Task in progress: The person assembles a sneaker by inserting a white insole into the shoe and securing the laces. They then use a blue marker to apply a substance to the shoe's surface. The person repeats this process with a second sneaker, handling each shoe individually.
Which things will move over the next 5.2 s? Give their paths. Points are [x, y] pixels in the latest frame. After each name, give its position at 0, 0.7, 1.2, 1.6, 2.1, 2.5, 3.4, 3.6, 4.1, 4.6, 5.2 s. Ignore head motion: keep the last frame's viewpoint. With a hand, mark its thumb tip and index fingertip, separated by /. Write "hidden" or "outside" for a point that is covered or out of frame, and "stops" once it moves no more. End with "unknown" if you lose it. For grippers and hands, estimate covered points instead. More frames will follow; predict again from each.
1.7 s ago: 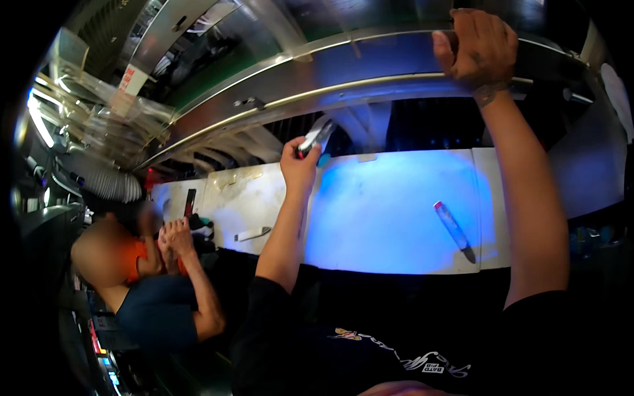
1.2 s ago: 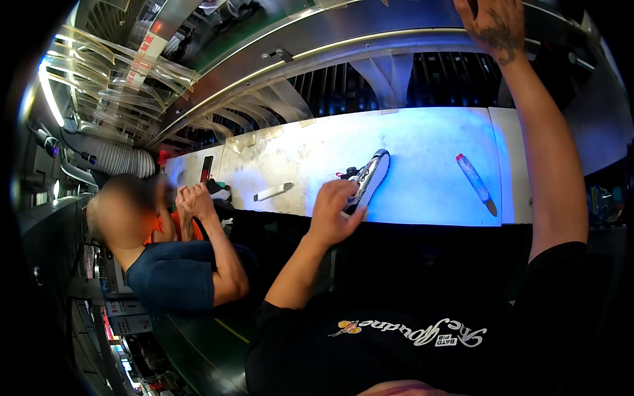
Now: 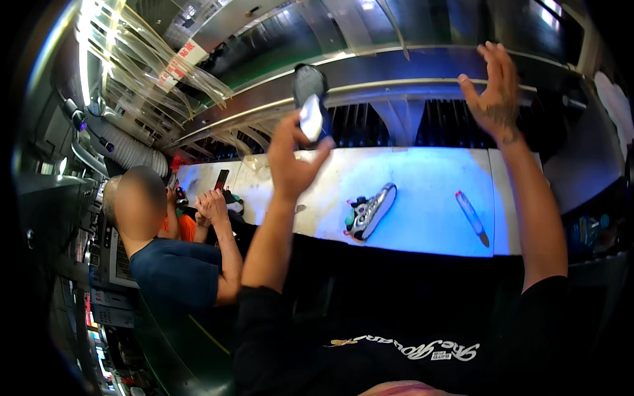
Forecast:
black and white sneaker upper with red tabs: [371, 212] [371, 212] [371, 212] [371, 212] [371, 212] [371, 212] [388, 197] [396, 206] [389, 215] [416, 228] [428, 233]
black and blue shoe sole: [311, 103] [428, 229] [427, 230] [427, 230] [428, 230] [439, 249] [465, 244] [473, 266] [465, 280] [482, 278] [470, 268]
left hand: [331, 143]/[308, 140] [418, 257]/[421, 247] [415, 256]/[417, 226] [417, 258]/[420, 237] [420, 264]/[418, 234] [403, 260]/[425, 250] [390, 179]/[384, 176] [394, 207]/[387, 192] [377, 234]/[378, 215] [405, 249]/[409, 227] [420, 257]/[425, 234]
right hand: [462, 84]/[475, 59] [463, 237]/[468, 220] [463, 237]/[468, 220] [464, 237]/[470, 220] [468, 238]/[476, 222] [435, 262]/[432, 253] [470, 254]/[470, 234] [459, 271]/[478, 268] [474, 289]/[480, 278] [499, 284]/[498, 272] [481, 279]/[481, 252]

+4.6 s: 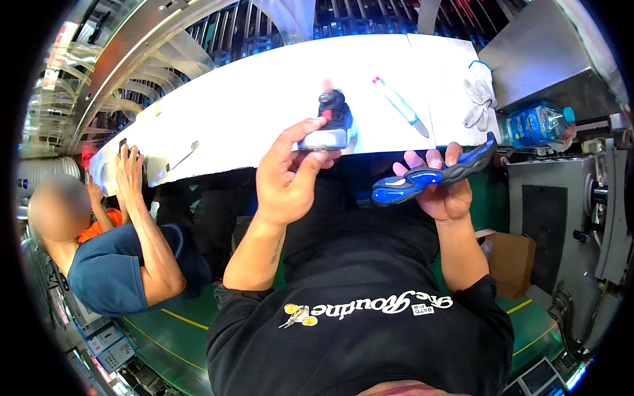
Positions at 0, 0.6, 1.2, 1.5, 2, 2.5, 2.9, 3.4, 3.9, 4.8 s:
black and white sneaker upper with red tabs: [330, 123] [347, 126] [350, 130] [352, 137] [352, 141] [351, 139] [359, 137] [363, 129] [343, 138] [346, 139]
black and blue shoe sole: [434, 173] [414, 162] [358, 178] [358, 182] [356, 184] [354, 179] [355, 179] [361, 178] [348, 179] [357, 183]
left hand: [322, 151]/[319, 121] [345, 158]/[344, 127] [349, 181]/[335, 171] [355, 188]/[339, 177] [355, 190]/[336, 183] [350, 186]/[324, 173] [355, 186]/[337, 163] [367, 184]/[360, 164] [353, 190]/[331, 182] [362, 191]/[343, 184]
right hand: [459, 178]/[453, 163] [432, 174]/[424, 141] [366, 188]/[371, 170] [363, 187]/[375, 174] [360, 191]/[378, 183] [358, 190]/[378, 177] [366, 178]/[379, 151] [371, 172]/[381, 154] [348, 177]/[344, 151] [358, 185]/[353, 158]

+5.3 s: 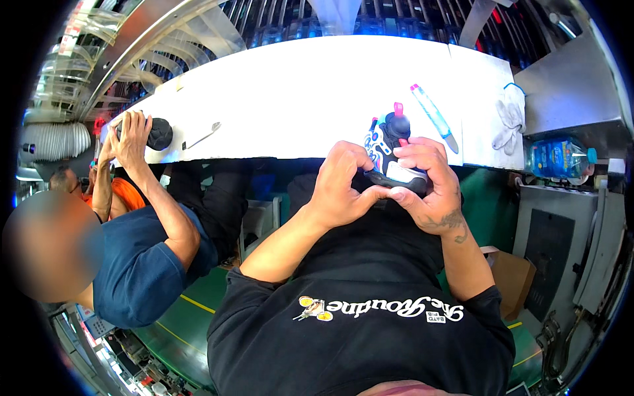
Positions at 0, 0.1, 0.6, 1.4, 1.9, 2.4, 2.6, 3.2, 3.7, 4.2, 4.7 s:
black and white sneaker upper with red tabs: [390, 148] [388, 148] [395, 148] [393, 148] [396, 150] [403, 151] [399, 151] [353, 144] [366, 148] [364, 158] [342, 141]
black and blue shoe sole: [390, 182] [391, 184] [398, 180] [391, 178] [397, 179] [413, 183] [411, 182] [351, 170] [360, 189] [355, 206] [327, 170]
left hand: [385, 188]/[368, 168] [386, 191]/[367, 173] [394, 187]/[374, 167] [381, 186]/[371, 170] [386, 177]/[387, 138] [399, 170]/[410, 133] [395, 171]/[406, 134] [359, 179]/[352, 142] [371, 194]/[368, 164] [370, 221]/[357, 187] [328, 171]/[316, 142]
right hand: [386, 195]/[402, 161] [387, 195]/[402, 163] [399, 190]/[411, 160] [397, 177]/[412, 158] [408, 180]/[420, 160] [397, 180]/[423, 147] [399, 180]/[418, 151] [362, 195]/[375, 151] [370, 201]/[381, 188] [367, 209]/[388, 192] [336, 191]/[348, 154]

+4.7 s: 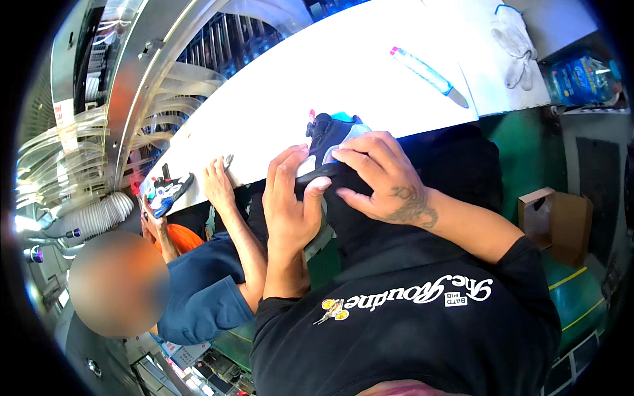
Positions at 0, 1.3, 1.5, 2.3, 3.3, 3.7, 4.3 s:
black and white sneaker upper with red tabs: [332, 141] [335, 131] [332, 129] [325, 125] [381, 160] [364, 143] [374, 118]
black and blue shoe sole: [327, 174] [329, 171] [333, 162] [326, 154] [370, 206] [386, 180] [380, 166]
left hand: [329, 175]/[306, 152] [344, 165]/[321, 143] [344, 165]/[313, 138] [337, 158]/[300, 132] [341, 131]/[349, 119] [381, 154]/[349, 108] [395, 177]/[365, 149]
right hand: [347, 190]/[339, 154] [340, 176]/[351, 143] [339, 169]/[351, 140] [341, 162]/[349, 141] [397, 109]/[378, 99] [332, 86]/[352, 99] [336, 49]/[353, 73]

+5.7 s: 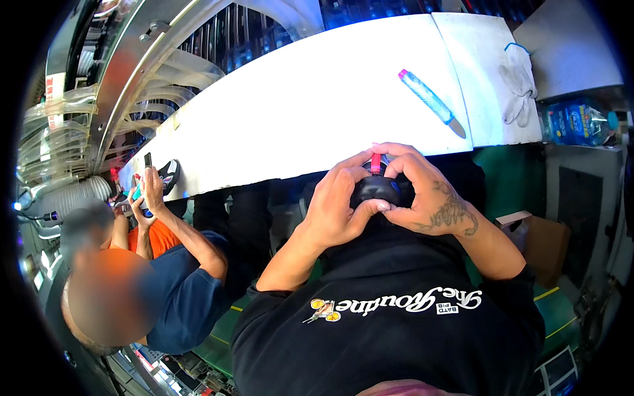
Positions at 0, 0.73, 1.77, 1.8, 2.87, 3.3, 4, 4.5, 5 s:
black and white sneaker upper with red tabs: [376, 166] [378, 167] [368, 152] [368, 153] [361, 163] [355, 167] [315, 173] stops
black and blue shoe sole: [380, 192] [380, 192] [366, 194] [366, 195] [355, 206] [356, 209] [326, 211] [322, 211] [318, 202]
left hand: [385, 208]/[369, 181] [391, 219]/[367, 182] [390, 208]/[353, 176] [390, 210]/[350, 175] [383, 223]/[343, 187] [371, 221]/[347, 204] [333, 214]/[305, 162] [331, 211]/[302, 164] [317, 211]/[292, 171]
right hand: [385, 212]/[390, 182] [379, 208]/[397, 187] [371, 194]/[387, 173] [370, 195]/[384, 173] [372, 206]/[349, 119] [359, 203]/[344, 122] [341, 200]/[335, 175] [334, 201]/[345, 182] [330, 204]/[323, 146]

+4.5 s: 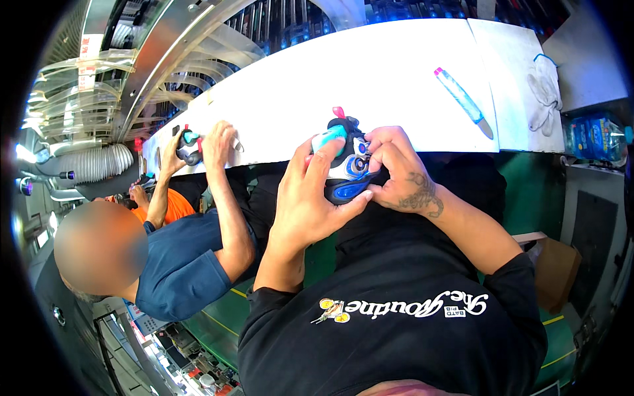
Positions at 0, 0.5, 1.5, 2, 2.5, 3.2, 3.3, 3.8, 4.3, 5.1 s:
black and white sneaker upper with red tabs: [346, 153] [345, 153] [341, 157] [354, 160] [351, 153] [353, 157] [353, 156] [355, 158] [353, 157] [409, 111]
black and blue shoe sole: [350, 191] [346, 182] [346, 180] [354, 186] [353, 177] [355, 188] [355, 188] [355, 193] [356, 187] [400, 139]
left hand: [358, 193]/[337, 140] [344, 191]/[325, 147] [335, 172]/[316, 157] [354, 192]/[336, 160] [351, 181]/[332, 150] [344, 193]/[324, 131] [343, 192]/[327, 131] [337, 191]/[333, 133] [348, 190]/[338, 143] [403, 179]/[380, 101]
right hand: [362, 185]/[376, 164] [357, 186]/[357, 130] [352, 185]/[355, 138] [364, 184]/[369, 135] [357, 179]/[368, 133] [364, 195]/[370, 132] [365, 194]/[371, 131] [367, 197]/[371, 139] [365, 195]/[369, 135] [431, 162]/[409, 122]

